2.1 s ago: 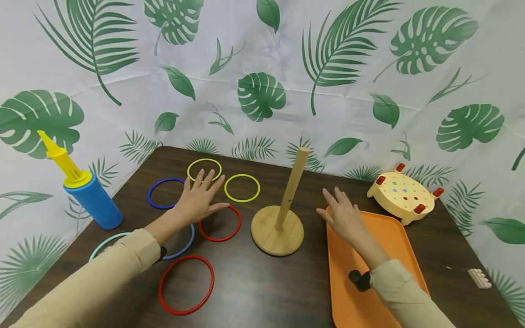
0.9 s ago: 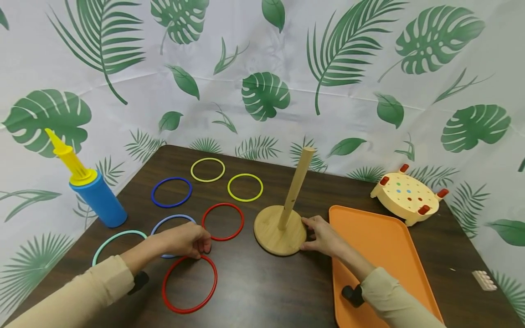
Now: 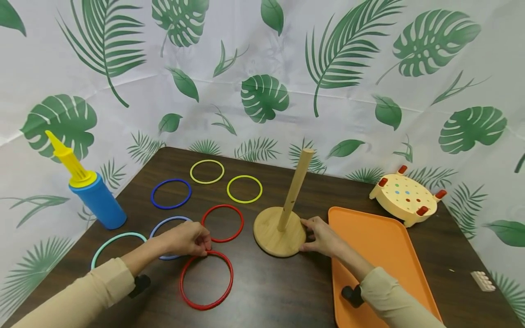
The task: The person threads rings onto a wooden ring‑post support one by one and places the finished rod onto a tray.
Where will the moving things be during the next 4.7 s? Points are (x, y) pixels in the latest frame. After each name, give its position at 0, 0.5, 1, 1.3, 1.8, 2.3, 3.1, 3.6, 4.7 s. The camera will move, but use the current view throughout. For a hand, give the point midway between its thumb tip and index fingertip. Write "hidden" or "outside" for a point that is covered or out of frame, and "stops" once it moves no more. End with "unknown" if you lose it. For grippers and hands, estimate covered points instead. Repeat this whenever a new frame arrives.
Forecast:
red ring: (207, 280) (250, 215) (294, 175) (300, 177) (287, 212) (279, 227) (283, 231) stops
left hand: (209, 252) (237, 200) (273, 164) (280, 168) (273, 201) (268, 214) (264, 214) (203, 214) (121, 238)

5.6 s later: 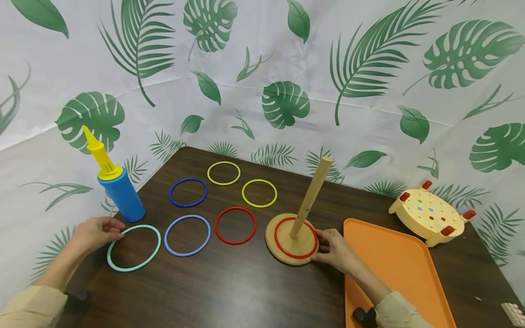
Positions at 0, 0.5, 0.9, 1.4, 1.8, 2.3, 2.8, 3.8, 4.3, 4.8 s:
mint green ring: (135, 248) (136, 249) (142, 253) (184, 230) (236, 202) (297, 178) (317, 188) (296, 236) stops
left hand: (126, 232) (124, 238) (130, 237) (173, 215) (222, 187) (276, 162) (298, 174) (286, 220) stops

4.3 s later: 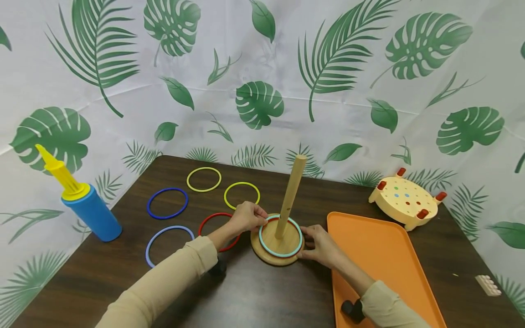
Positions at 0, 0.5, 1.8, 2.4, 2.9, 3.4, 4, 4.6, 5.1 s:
light blue ring: (170, 248) (170, 248) (170, 248) (170, 248) (170, 248) (171, 248) (176, 236) (198, 223) (223, 203)
left hand: (270, 221) (270, 222) (179, 216) (162, 231) (161, 236) (160, 237) (164, 225) (185, 210) (207, 191)

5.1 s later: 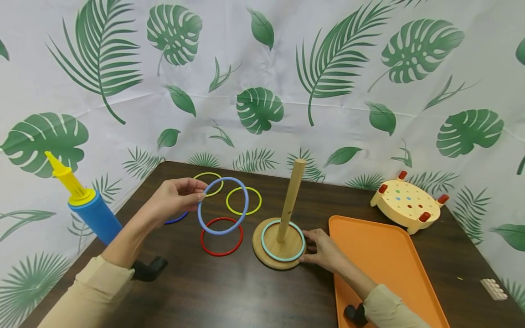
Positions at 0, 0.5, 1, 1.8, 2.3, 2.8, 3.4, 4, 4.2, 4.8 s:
light blue ring: (223, 205) (262, 184) (292, 180) (280, 232) (281, 237) stops
left hand: (208, 193) (242, 170) (272, 168) (266, 218) (269, 224) (270, 224) (252, 217) (225, 213) (219, 215) (214, 222)

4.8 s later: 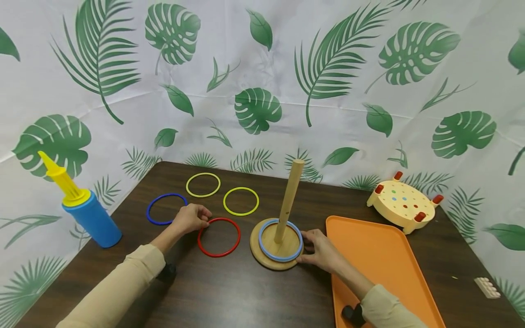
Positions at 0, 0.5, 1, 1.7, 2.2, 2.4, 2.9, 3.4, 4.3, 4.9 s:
red ring: (219, 237) (219, 238) (230, 216) (268, 183) (295, 185) (292, 201) (281, 231) (280, 237) stops
left hand: (212, 222) (212, 222) (220, 202) (255, 170) (279, 172) (278, 188) (270, 216) (271, 221) (270, 222) (225, 200)

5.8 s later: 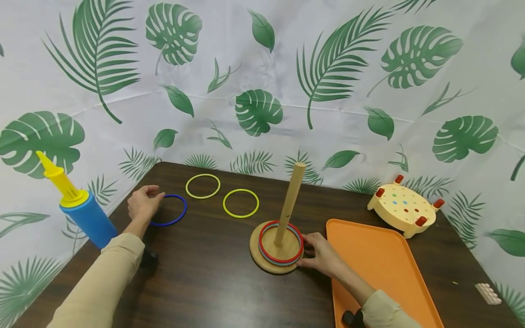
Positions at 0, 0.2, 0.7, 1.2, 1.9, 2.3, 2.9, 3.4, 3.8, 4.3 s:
dark blue ring: (167, 210) (167, 210) (167, 210) (170, 211) (177, 202) (204, 186) (250, 172) (276, 174) (291, 182) (286, 204)
left hand: (162, 190) (158, 192) (155, 200) (154, 205) (164, 198) (192, 179) (238, 159) (264, 158) (279, 165) (276, 189)

